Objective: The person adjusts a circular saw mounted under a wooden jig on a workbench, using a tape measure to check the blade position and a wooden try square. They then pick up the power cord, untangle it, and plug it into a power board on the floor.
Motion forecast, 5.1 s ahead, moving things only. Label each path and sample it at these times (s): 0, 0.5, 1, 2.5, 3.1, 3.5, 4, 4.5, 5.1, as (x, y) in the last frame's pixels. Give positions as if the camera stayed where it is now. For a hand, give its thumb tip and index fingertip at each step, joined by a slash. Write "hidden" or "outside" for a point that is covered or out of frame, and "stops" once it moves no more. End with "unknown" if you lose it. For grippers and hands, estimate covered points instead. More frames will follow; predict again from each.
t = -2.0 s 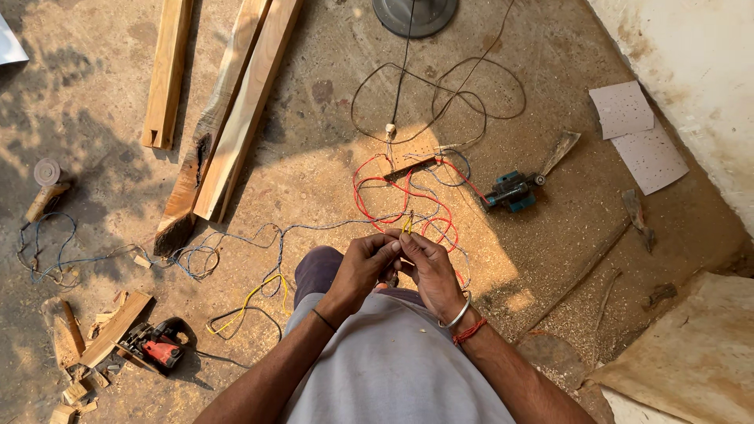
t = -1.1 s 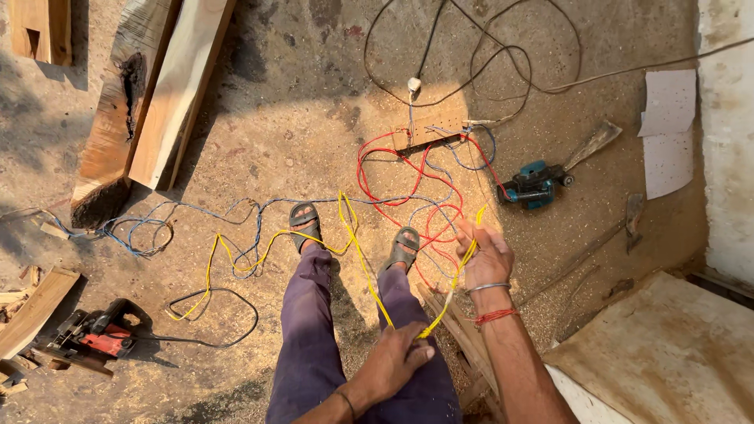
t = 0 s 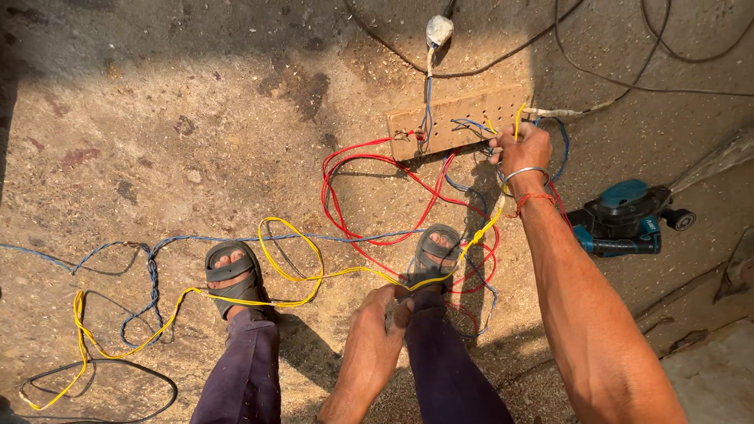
yellow power cord: (320, 277) (324, 277) (323, 276) (324, 272) (326, 273) (328, 267) (325, 263) (322, 259) (324, 252)
left hand: (410, 300)/(401, 293) (406, 296)/(399, 293) (407, 295)/(401, 292) (410, 297)/(403, 294) (410, 296)/(403, 292) (414, 297)/(407, 291) (416, 298)/(411, 292) (421, 302)/(416, 298) (415, 297)/(409, 294)
right hand: (499, 120)/(495, 124) (503, 118)/(505, 123) (500, 117)/(502, 121) (503, 103)/(508, 105) (505, 112)/(506, 105) (505, 123)/(507, 115) (493, 119)/(498, 113) (491, 112)/(491, 108) (509, 105)/(512, 96)

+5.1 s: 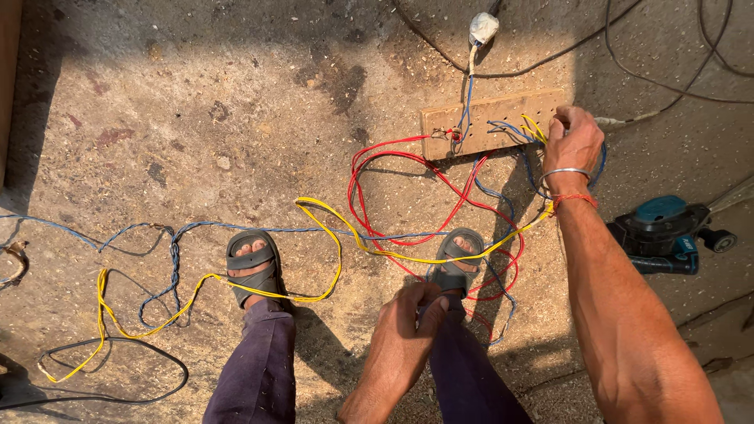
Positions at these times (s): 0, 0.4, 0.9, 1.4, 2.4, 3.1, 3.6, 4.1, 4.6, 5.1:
yellow power cord: (339, 249) outside stops
left hand: (443, 301)/(435, 296) (405, 345)/(401, 333) outside outside outside outside (48, 295)/(77, 284) (67, 285)/(95, 276) (46, 304)/(79, 288) (29, 317)/(72, 294)
right hand: (551, 109)/(555, 99) (519, 369)/(519, 359) outside outside/(506, 400) (25, 421)/(52, 382) outside (36, 342)/(17, 337) (32, 328)/(18, 322) outside/(15, 319) (8, 304)/(27, 308)

